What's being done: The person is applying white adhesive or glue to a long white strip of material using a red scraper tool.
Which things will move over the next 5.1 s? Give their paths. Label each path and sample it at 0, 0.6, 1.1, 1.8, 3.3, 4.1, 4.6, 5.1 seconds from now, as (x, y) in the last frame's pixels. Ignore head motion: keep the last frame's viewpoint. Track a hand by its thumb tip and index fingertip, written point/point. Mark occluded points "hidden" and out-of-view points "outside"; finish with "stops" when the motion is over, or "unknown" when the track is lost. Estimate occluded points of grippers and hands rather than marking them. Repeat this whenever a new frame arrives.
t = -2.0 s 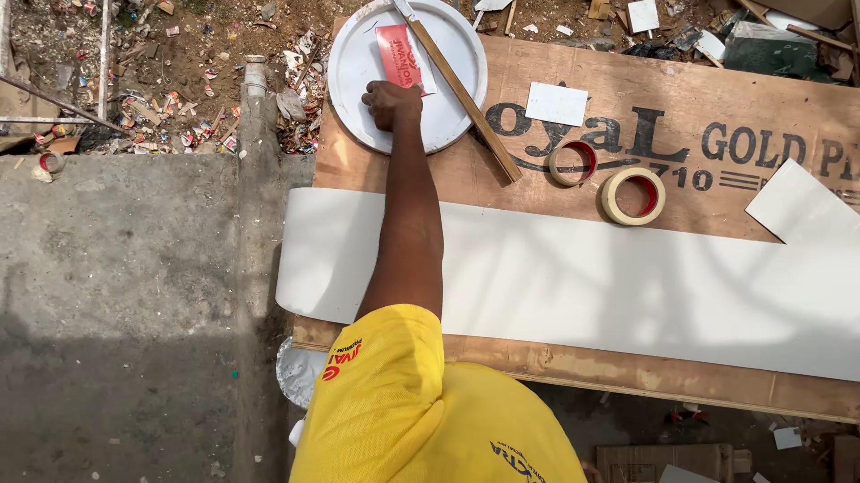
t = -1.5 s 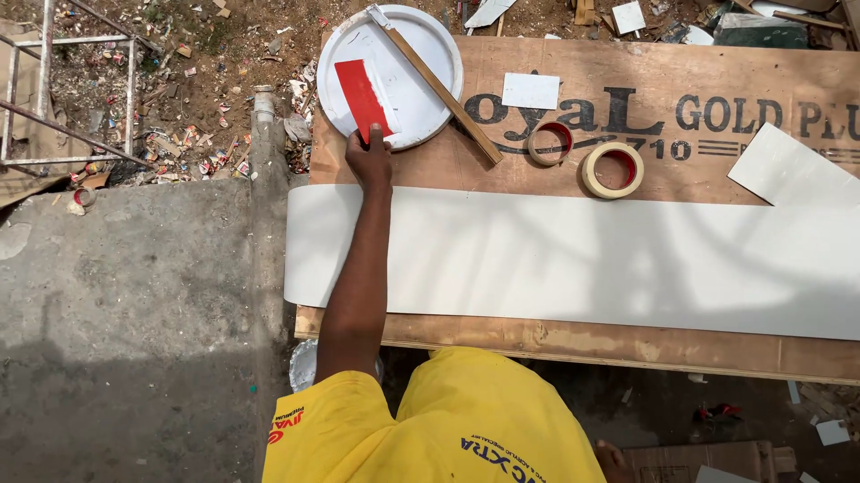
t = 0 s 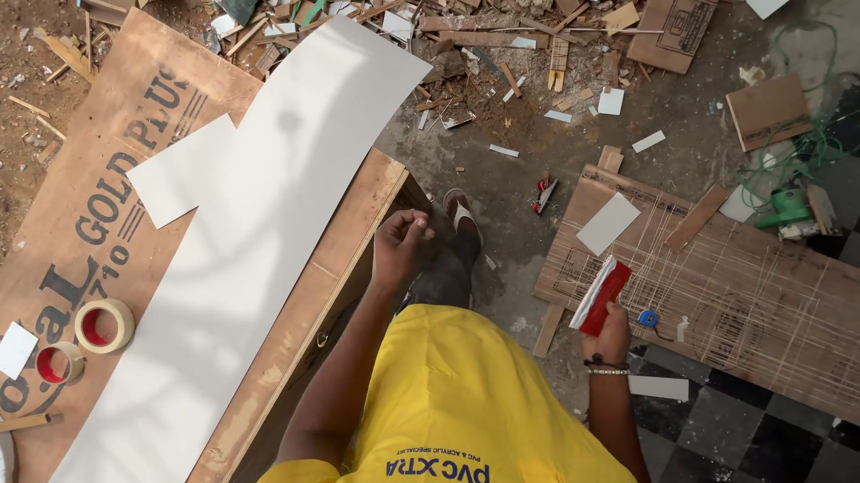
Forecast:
red plastic scraper: (602, 295) (638, 72) outside outside (204, 16) (168, 64) (156, 202) (233, 175)
long white laminate strip: (228, 262) (228, 262) (228, 262) (228, 262) (228, 262) (228, 262) (269, 185) (264, 177)
left hand: (421, 221)/(425, 219) (439, 54)/(437, 46) (454, 30)/(448, 34) (509, 110)/(519, 118) (429, 72)/(436, 69) (329, 105)/(338, 115) (351, 98)/(340, 108) (342, 86)/(326, 99)
right hand: (612, 303)/(606, 293) (650, 73)/(641, 66) outside outside (191, 3)/(197, 11) (172, 48)/(166, 62) (148, 183)/(154, 193) (218, 159)/(226, 175)

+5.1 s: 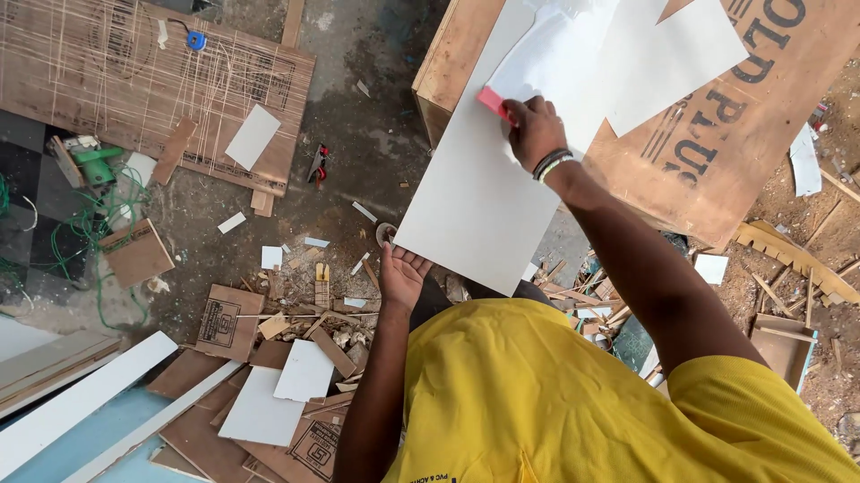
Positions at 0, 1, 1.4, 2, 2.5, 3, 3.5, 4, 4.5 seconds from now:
red plastic scraper: (497, 105) (623, 101) (541, 149) (547, 200) (507, 112) (517, 119) (505, 127) (448, 181) (465, 170)
long white laminate strip: (508, 141) (738, 19) (752, 16) (725, 5) outside outside outside outside outside
left hand: (382, 243)/(412, 232) (455, 237)/(497, 241) (436, 221)/(480, 220) (430, 214)/(475, 213) (439, 182)/(487, 193) (434, 180)/(484, 192) (434, 175)/(484, 191) (434, 173)/(479, 184) (427, 173)/(477, 186)
right hand: (520, 127)/(507, 104) (627, 129)/(619, 101) (569, 168)/(558, 141) (574, 220)/(559, 187) (526, 141)/(513, 113) (531, 146)/(521, 115) (522, 160)/(509, 127) (473, 205)/(456, 168) (492, 190)/(474, 158)

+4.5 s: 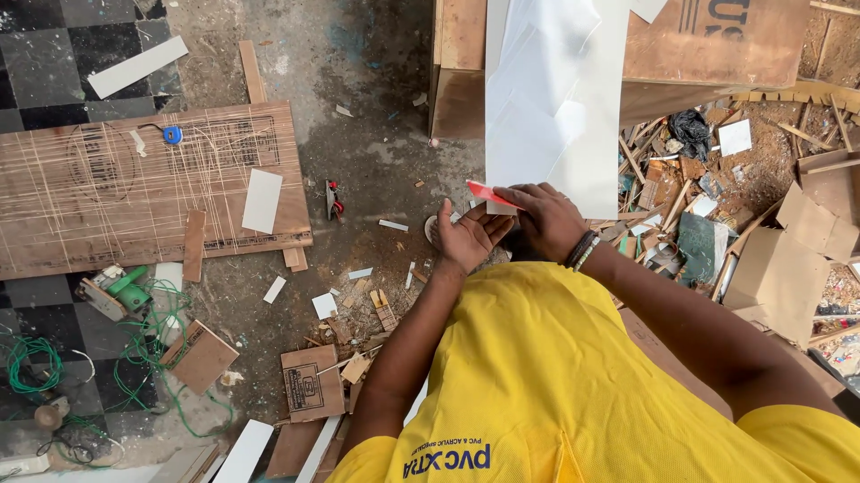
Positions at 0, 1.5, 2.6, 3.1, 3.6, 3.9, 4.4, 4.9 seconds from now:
red plastic scraper: (493, 196) (467, 159) (495, 144) (526, 243) (516, 37) (510, 44) (522, 166) (523, 145)
long white laminate strip: (555, 105) (518, 89) (513, 78) (498, 77) (500, 96) (516, 66) (541, 40) (499, 62)
left hand: (443, 201)/(496, 204) (435, 211)/(461, 187) (478, 216)/(470, 194) (478, 229)/(481, 210) (462, 243)/(481, 213) (451, 233)/(468, 231) (465, 204)/(473, 202) (461, 207)/(467, 201)
right hand: (524, 211)/(500, 183) (503, 167)/(477, 153) (530, 158)/(501, 145) (563, 245)/(526, 230) (551, 51)/(522, 37) (543, 56)/(520, 41) (555, 171)/(528, 155) (557, 153)/(528, 134)

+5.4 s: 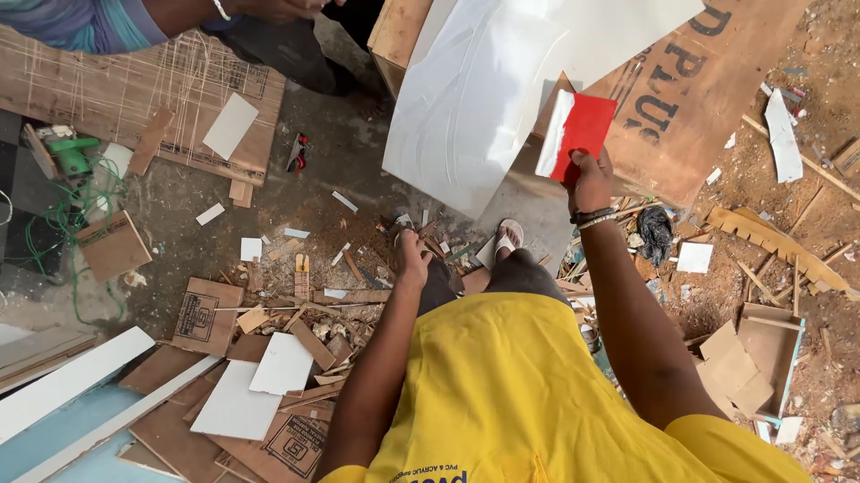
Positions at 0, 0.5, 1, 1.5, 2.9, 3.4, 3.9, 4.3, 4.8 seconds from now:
red plastic scraper: (576, 136) (563, 149) (599, 198) (594, 147) (413, 71) (391, 228) (358, 197) (345, 181) (333, 178)
long white laminate strip: (490, 87) (482, 105) (608, 75) (561, 68) (366, 81) (361, 85) (365, 101) (370, 100) (387, 93)
left hand: (411, 228)/(411, 226) (393, 215)/(399, 218) (437, 220)/(444, 216) (384, 221)/(393, 223) (296, 180)/(356, 173) (292, 181)/(353, 167) (286, 183)/(345, 166) (276, 186)/(339, 168) (296, 178)/(344, 168)
right hand: (577, 157)/(575, 144) (570, 166)/(565, 154) (603, 210)/(598, 200) (597, 156)/(591, 154) (430, 90)/(416, 72) (423, 236)/(393, 212) (387, 213)/(366, 192) (372, 202)/(350, 180) (359, 200)/(338, 179)

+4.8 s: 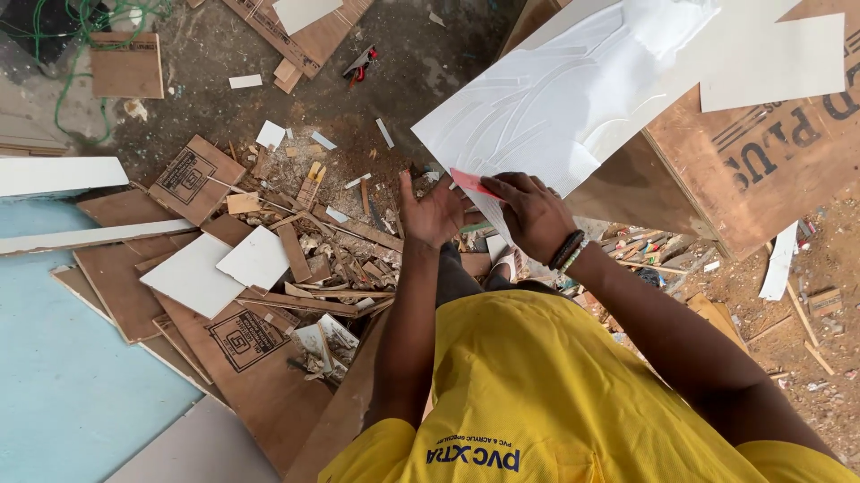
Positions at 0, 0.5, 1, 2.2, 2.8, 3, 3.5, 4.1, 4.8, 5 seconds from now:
red plastic scraper: (474, 184) (465, 181) (584, 79) (578, 80) (582, 167) (561, 135) (578, 175) (508, 227) (505, 139) (521, 143)
long white laminate strip: (564, 94) (606, 89) (557, 85) (521, 104) (534, 107) (532, 107) (541, 104) (565, 107) (614, 117) (612, 118)
left hand: (399, 171)/(462, 166) (400, 194)/(464, 180) (377, 203)/(436, 182) (415, 237)/(428, 224) (407, 239)/(437, 228) (403, 237)/(436, 226) (403, 232)/(436, 221) (406, 219)/(440, 210) (445, 236)/(487, 240) (444, 232)/(489, 244)
right hand: (503, 212)/(481, 186) (489, 206)/(471, 177) (598, 110)/(587, 88) (592, 112)/(582, 84) (600, 192)/(594, 161) (588, 161)/(574, 128) (598, 199)/(589, 171) (537, 236)/(521, 208) (528, 163)/(514, 136) (547, 171)/(535, 137)

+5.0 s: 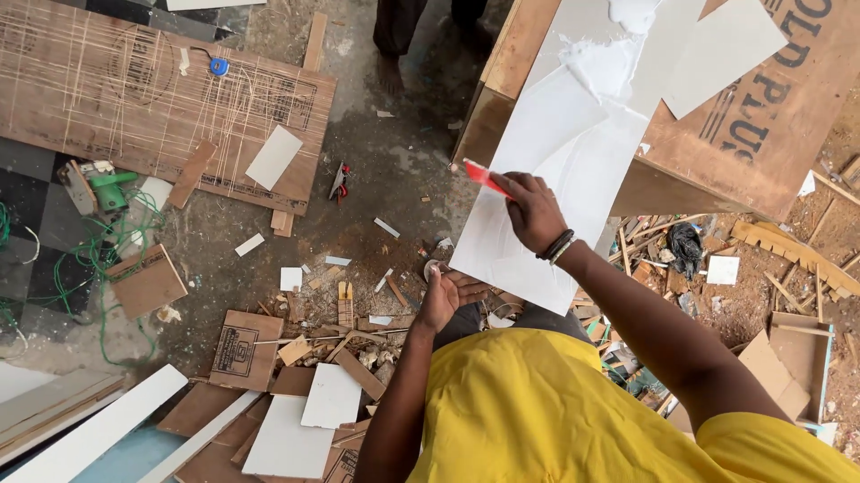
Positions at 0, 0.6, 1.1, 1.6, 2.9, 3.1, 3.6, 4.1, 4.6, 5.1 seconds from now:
red plastic scraper: (486, 178) (436, 223) (507, 184) (557, 96) (574, 219) (591, 177) (614, 165) (624, 190) (662, 233) (634, 232)
long white laminate strip: (575, 141) (576, 135) (560, 141) (542, 134) (503, 122) (497, 126) (532, 127) (561, 127) (626, 123) (606, 116)
left hand: (432, 266)/(479, 272) (419, 257)/(483, 263) (406, 256)/(476, 256) (385, 262)/(447, 247) (379, 254)/(410, 225) (378, 258)/(411, 228) (375, 241)/(427, 204) (406, 251)/(462, 215) (443, 275)/(486, 254) (479, 265)/(484, 253)
right hand: (515, 201)/(498, 172) (468, 237)/(446, 210) (529, 212)/(515, 183) (572, 129)/(561, 100) (576, 235)/(570, 218) (597, 192)/(592, 182) (608, 179)/(611, 164) (617, 212)/(615, 190) (663, 252)/(662, 227) (638, 252)/(636, 228)

